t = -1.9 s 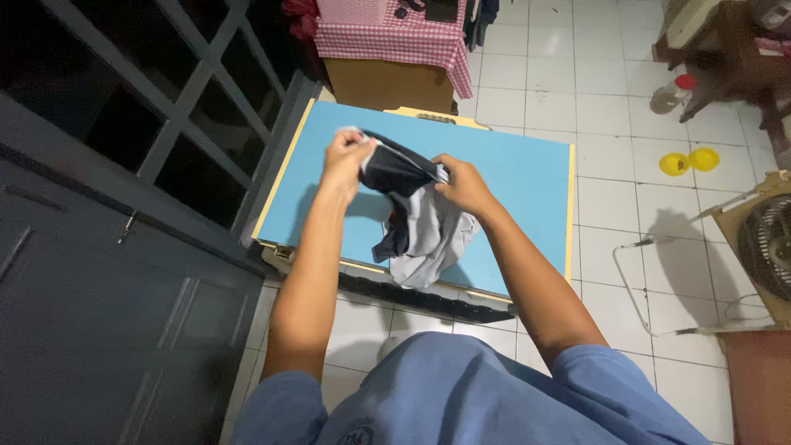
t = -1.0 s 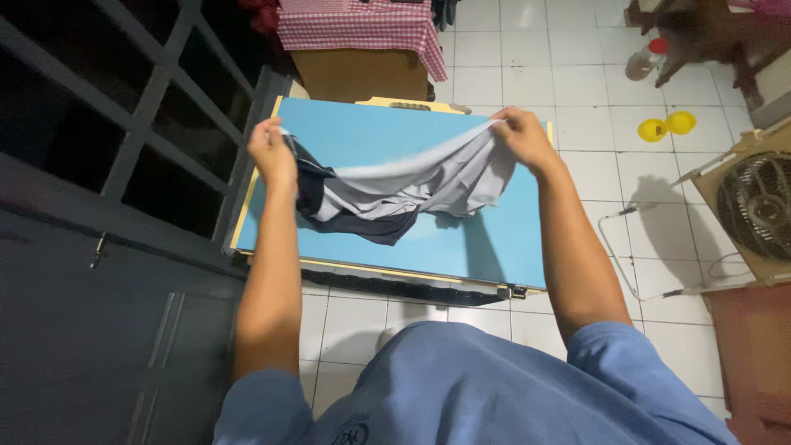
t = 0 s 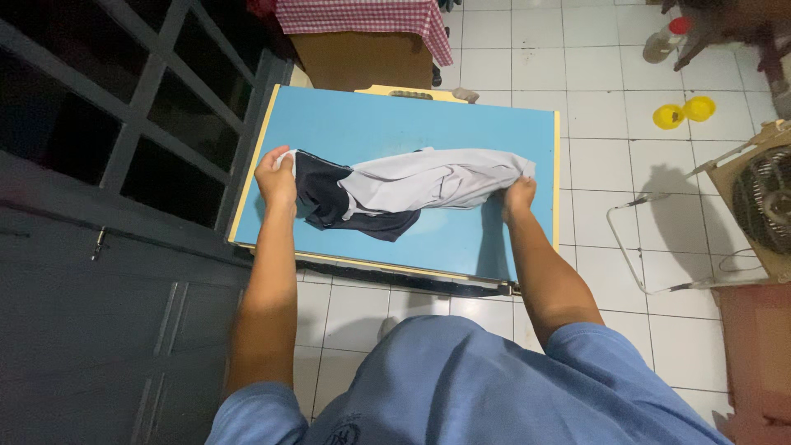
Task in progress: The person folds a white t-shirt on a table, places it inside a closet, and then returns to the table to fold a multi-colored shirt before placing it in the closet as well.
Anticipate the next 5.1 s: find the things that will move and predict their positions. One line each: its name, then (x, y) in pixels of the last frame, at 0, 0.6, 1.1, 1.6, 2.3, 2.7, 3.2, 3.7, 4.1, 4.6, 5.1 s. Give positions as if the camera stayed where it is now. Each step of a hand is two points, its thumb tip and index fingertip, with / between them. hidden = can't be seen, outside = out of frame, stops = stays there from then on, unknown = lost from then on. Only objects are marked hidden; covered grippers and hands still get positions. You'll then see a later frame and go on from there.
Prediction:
light grey t-shirt with navy and red shoulders: (402, 185) (396, 185) (429, 192) (417, 174) outside (436, 144) (420, 177) (402, 197) (412, 191) (418, 177) (410, 171)
left hand: (289, 157)/(288, 147) (250, 146)/(248, 137) (312, 190)/(314, 184) (315, 139)/(316, 138) outside (298, 207)/(295, 193) (286, 255)/(293, 242) (272, 278)/(283, 270) (272, 180)/(284, 166) (320, 169)/(329, 162) (297, 171)/(307, 154)
right hand: (518, 169)/(508, 171) (539, 164)/(544, 141) (566, 183)/(561, 176) (515, 141)/(518, 128) outside (550, 192)/(540, 181) (520, 259)/(517, 249) (509, 292)/(512, 279) (551, 236)/(555, 225) (363, 200)/(365, 152) (340, 191)/(337, 184)

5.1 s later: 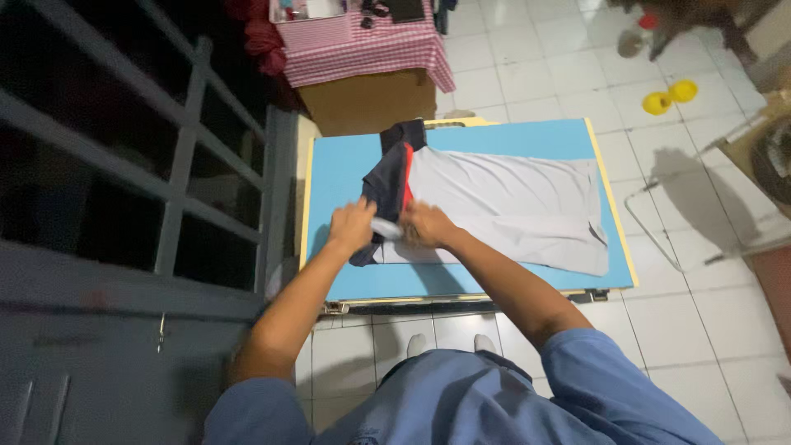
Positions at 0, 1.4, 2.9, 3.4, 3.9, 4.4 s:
light grey t-shirt with navy and red shoulders: (480, 204) (483, 210) (480, 225) (480, 225) (478, 223) (504, 220)
left hand: (365, 223)/(372, 205) (405, 140)/(401, 137) (379, 202)/(390, 196) (465, 224)/(469, 212) (524, 246)/(527, 236) (507, 247)/(507, 239)
right hand: (410, 236)/(406, 229) (545, 169)/(540, 160) (420, 218)/(422, 223) (589, 238)/(621, 249) (589, 229)/(598, 233) (575, 203)/(580, 195)

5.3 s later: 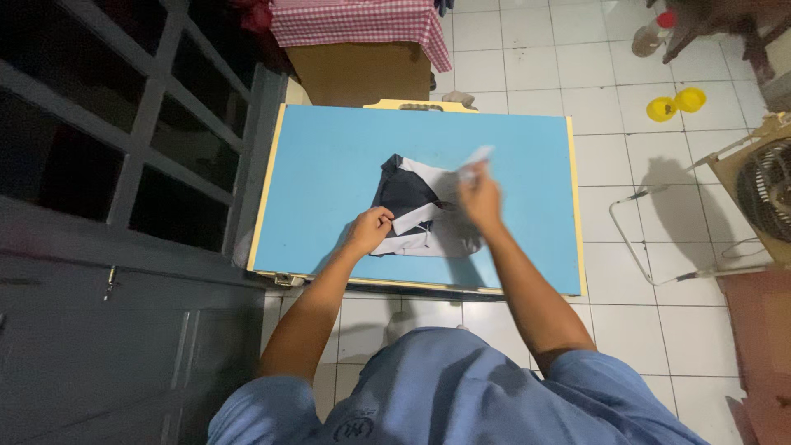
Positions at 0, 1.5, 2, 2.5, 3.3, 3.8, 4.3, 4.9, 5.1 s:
light grey t-shirt with navy and red shoulders: (426, 208) (394, 223) (388, 211) (377, 220) outside outside outside outside outside
left hand: (388, 222)/(389, 218) (382, 208)/(381, 203) (395, 247)/(402, 215) (378, 246)/(355, 226) outside outside outside outside outside
right hand: (463, 178)/(468, 168) (414, 219)/(409, 213) (407, 213)/(438, 201) (394, 220)/(386, 216) outside outside outside outside outside

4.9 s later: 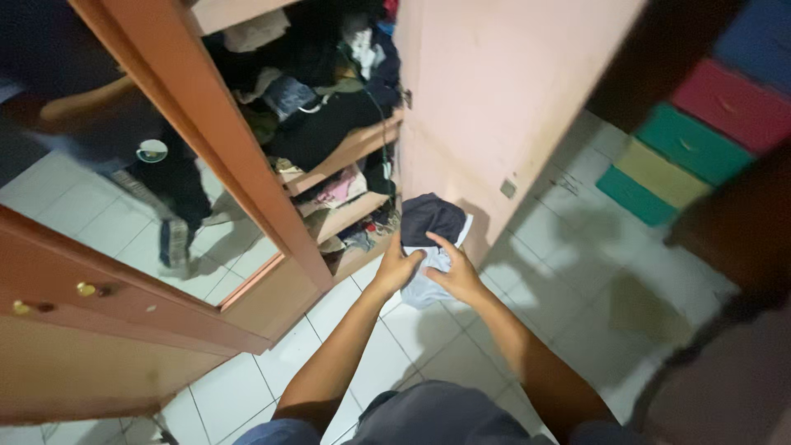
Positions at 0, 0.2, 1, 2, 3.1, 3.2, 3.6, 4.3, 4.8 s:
light grey t-shirt with navy and red shoulders: (433, 241) (424, 188) (303, 40) hidden hidden hidden hidden hidden hidden
bunch of white and grey clothes: hidden hidden hidden (299, 53) (395, 122) (403, 127) (488, 217) outside outside
teal shirt with dark trim: hidden hidden hidden (239, 52) (359, 149) (359, 146) (424, 192) outside outside
left hand: (422, 253)/(409, 223) (422, 217)/(398, 172) (278, 54)/(255, 37) (294, 49)/(282, 52) (383, 105)/(377, 100) (390, 108)/(384, 105) (476, 175)/(477, 169) outside outside
right hand: (424, 271)/(427, 232) (420, 231)/(417, 178) (297, 16)/outside (313, 15)/outside (396, 98)/(402, 84) (407, 105)/(412, 101) (499, 196)/(498, 197) outside outside

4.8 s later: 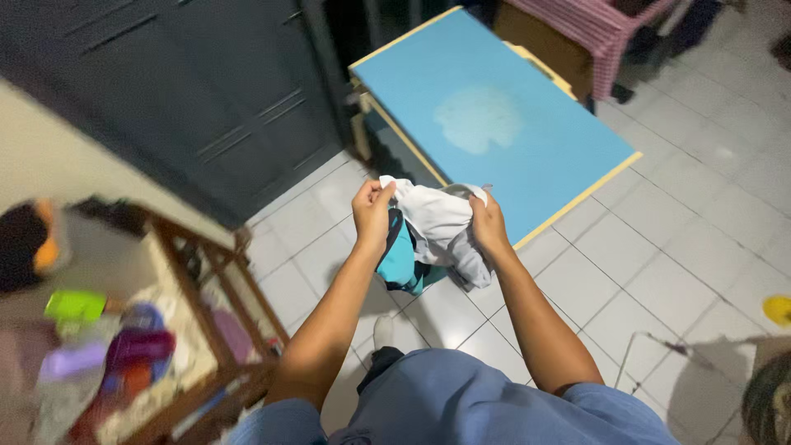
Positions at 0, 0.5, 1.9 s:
bunch of white and grey clothes: (439, 225) (499, 95) (540, 94)
teal shirt with dark trim: (403, 260) (428, 140) (493, 55)
left hand: (393, 187)/(390, 192) (466, 35)/(461, 31) (488, 32)/(490, 27)
right hand: (474, 197)/(463, 195) (553, 77)/(546, 69) (501, 45)/(502, 44)

